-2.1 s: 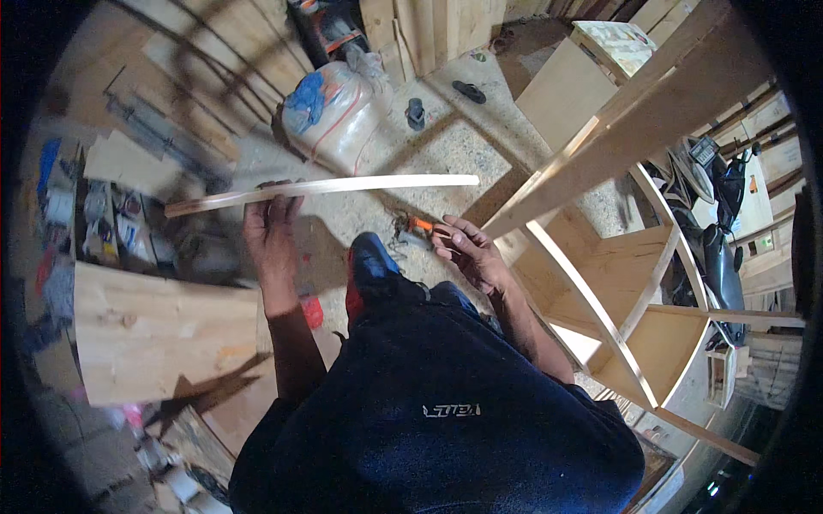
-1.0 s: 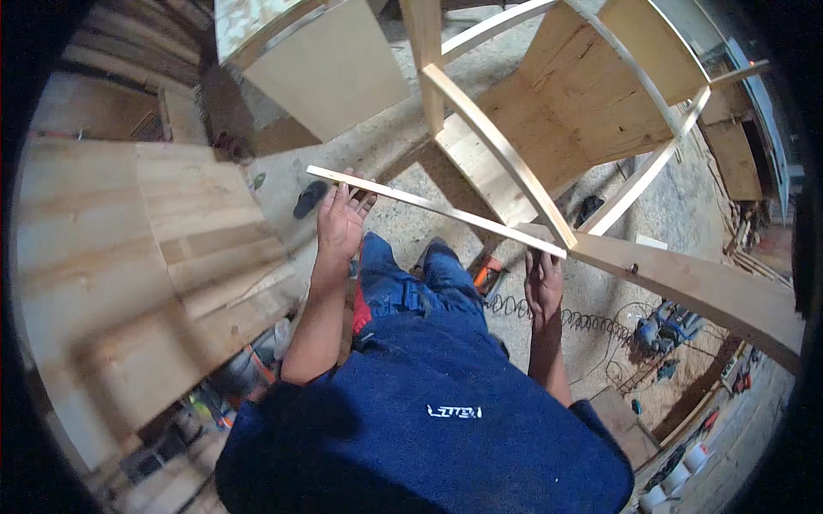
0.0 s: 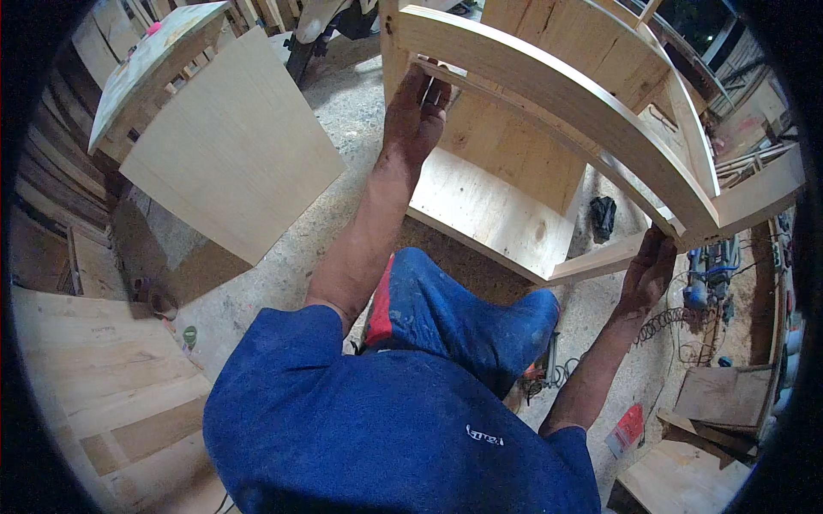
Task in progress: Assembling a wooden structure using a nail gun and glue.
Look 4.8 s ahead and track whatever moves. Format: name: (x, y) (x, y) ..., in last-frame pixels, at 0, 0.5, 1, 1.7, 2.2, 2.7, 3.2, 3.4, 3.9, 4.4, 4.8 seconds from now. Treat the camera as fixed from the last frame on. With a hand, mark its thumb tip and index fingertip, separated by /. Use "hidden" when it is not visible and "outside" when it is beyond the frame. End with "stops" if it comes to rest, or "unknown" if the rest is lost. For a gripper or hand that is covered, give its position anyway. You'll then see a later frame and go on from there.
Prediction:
orange pneumatic nail gun: (538, 373) (538, 373) (538, 373) (538, 373) (538, 373) (538, 373) (538, 373) (538, 373) (538, 373) (544, 353) (618, 339)
left hand: (411, 70)/(421, 64) (412, 61)/(420, 56) (399, 55)/(409, 53) (387, 51)/(399, 48) (387, 49)/(408, 47) (637, 196)/(697, 176) (638, 174)/(688, 171) stops
right hand: (672, 244)/(671, 227) (668, 236)/(667, 220) (663, 228)/(660, 214) (673, 220)/(669, 207) (673, 218)/(669, 206) (673, 217)/(668, 202) (673, 215)/(663, 201) (675, 216)/(665, 201) (579, 286)/(585, 281) (529, 349)/(533, 355) (616, 360)/(609, 356)

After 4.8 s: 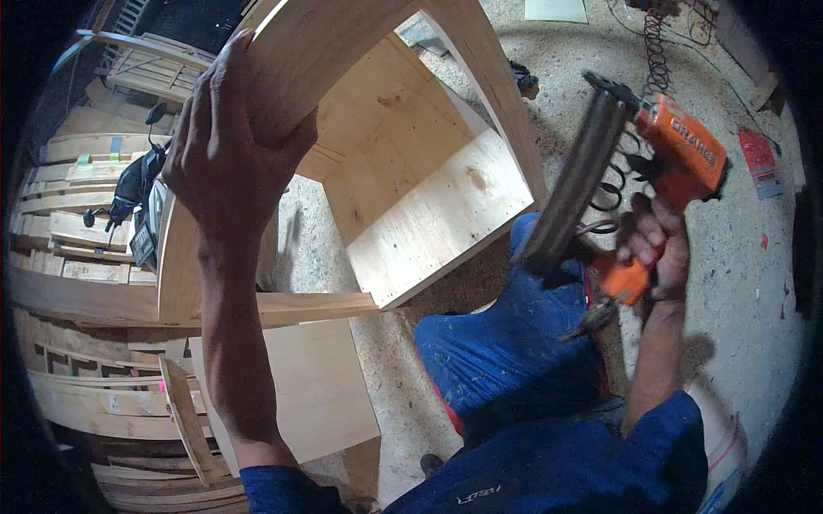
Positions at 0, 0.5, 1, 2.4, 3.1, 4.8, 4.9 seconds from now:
orange pneumatic nail gun: (630, 180) (434, 181) (404, 163) (459, 186) (620, 174) (517, 182) (498, 186)
left hand: (302, 102)/(250, 31) (302, 101)/(252, 34) (312, 105)/(264, 27) (315, 101)/(256, 36) (409, 14)/(390, 7) (273, 140)/(261, 123) (273, 141)/(261, 123)
right hand: (661, 203)/(649, 209) (486, 182)/(453, 138) (458, 162)/(425, 117) (504, 195)/(471, 166) (652, 191)/(638, 147) (562, 190)/(533, 175) (538, 190)/(496, 156)

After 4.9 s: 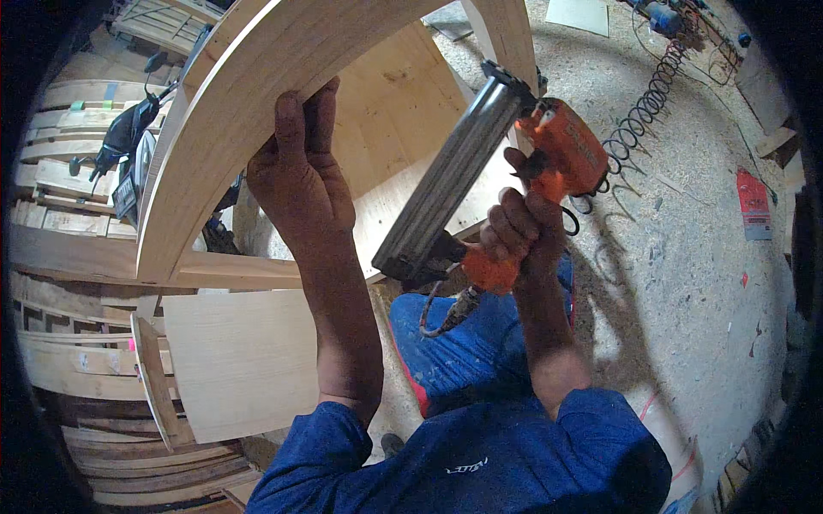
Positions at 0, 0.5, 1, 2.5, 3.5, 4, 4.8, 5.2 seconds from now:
orange pneumatic nail gun: (502, 180) (444, 165) (442, 164) (394, 190) (391, 196) (360, 217) stops
left hand: (285, 101)/(273, 81) (287, 99)/(283, 87) (286, 101)/(279, 88) (255, 152)/(256, 127) (260, 151)/(246, 124) (235, 175)/(198, 155) (234, 170)/(203, 155) (235, 170)/(227, 164)
right hand: (542, 192)/(505, 151) (489, 165)/(442, 121) (485, 161)/(436, 118) (439, 181)/(389, 144) (433, 187)/(389, 153) (399, 207)/(353, 180) (392, 207)/(345, 176) (394, 207)/(351, 182)

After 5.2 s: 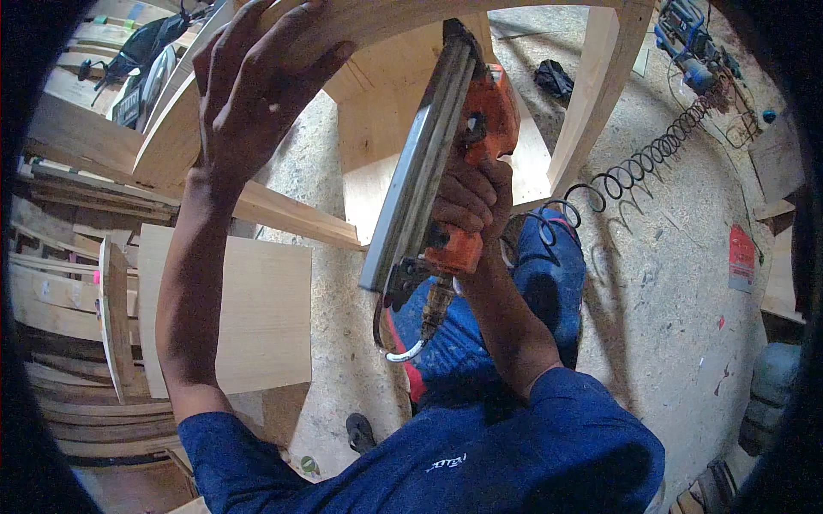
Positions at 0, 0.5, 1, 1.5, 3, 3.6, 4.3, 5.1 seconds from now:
orange pneumatic nail gun: (450, 154) (419, 165) (416, 166) (402, 172) (348, 194) (346, 196) (323, 204) (317, 206)
left hand: (326, 61)/(349, 38) (283, 87)/(282, 53) (286, 88)/(279, 54) (275, 96)/(245, 53) (243, 125)/(207, 95) (238, 131)/(220, 111) (223, 144)/(214, 130) (198, 187)/(216, 171)
right hand: (488, 155)/(457, 116) (457, 162)/(422, 123) (455, 163)/(426, 129) (443, 169)/(404, 132) (383, 187)/(345, 154) (382, 189)/(357, 175) (350, 195)/(319, 174) (342, 199)/(317, 191)

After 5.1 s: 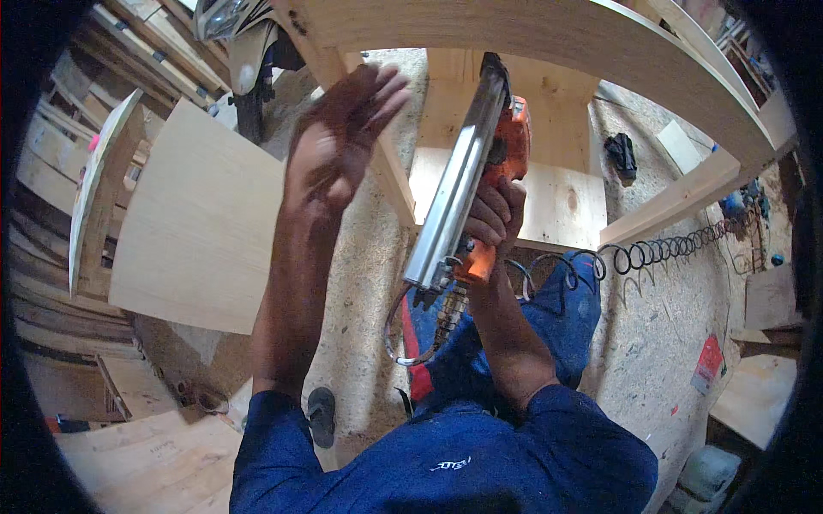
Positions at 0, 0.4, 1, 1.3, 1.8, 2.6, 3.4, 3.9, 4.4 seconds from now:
orange pneumatic nail gun: (478, 173) (464, 175) (454, 171) (453, 171) (446, 173) (433, 170) (434, 168) (374, 168) (373, 169)
left hand: (351, 74)/(373, 72) (382, 47)/(392, 43) (382, 46)/(395, 44) (381, 47)/(391, 44) (374, 48)/(378, 46) (368, 48)/(378, 49) (322, 106)/(328, 94) (283, 172)/(289, 166) (285, 179)/(285, 170)
right hand: (505, 180)/(494, 159) (499, 174)/(478, 143) (492, 172)/(481, 146) (486, 172)/(475, 152) (482, 170)/(458, 136) (466, 166)/(441, 135) (469, 165)/(456, 153) (417, 160)/(386, 130) (415, 158)/(387, 132)

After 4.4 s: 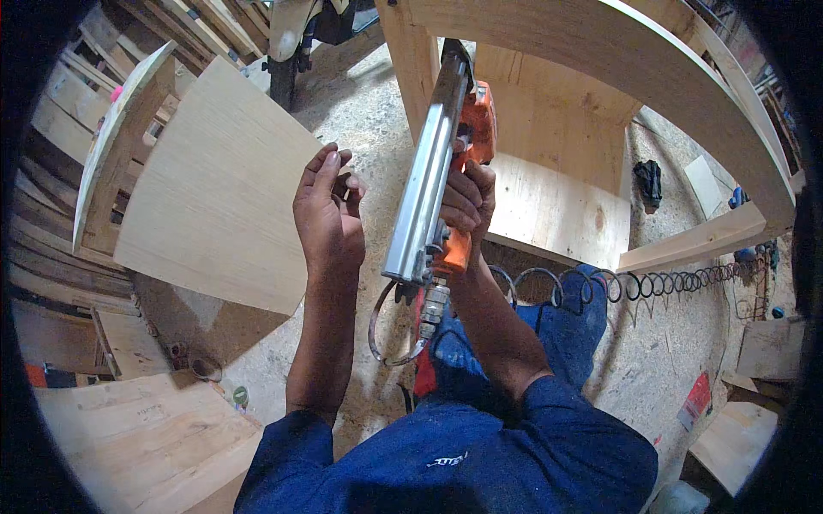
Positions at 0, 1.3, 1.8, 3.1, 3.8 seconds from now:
orange pneumatic nail gun: (446, 167) (476, 171) (531, 207) (648, 352) (640, 361)
left hand: (332, 157)/(332, 148) (338, 162)/(341, 154) (436, 55)/(407, 5) (294, 11)/outside (370, 56)/outside
right hand: (479, 160)/(459, 129) (503, 165)/(482, 134) (556, 206)/(531, 173) (633, 359)/(648, 353) (558, 417)/(571, 407)

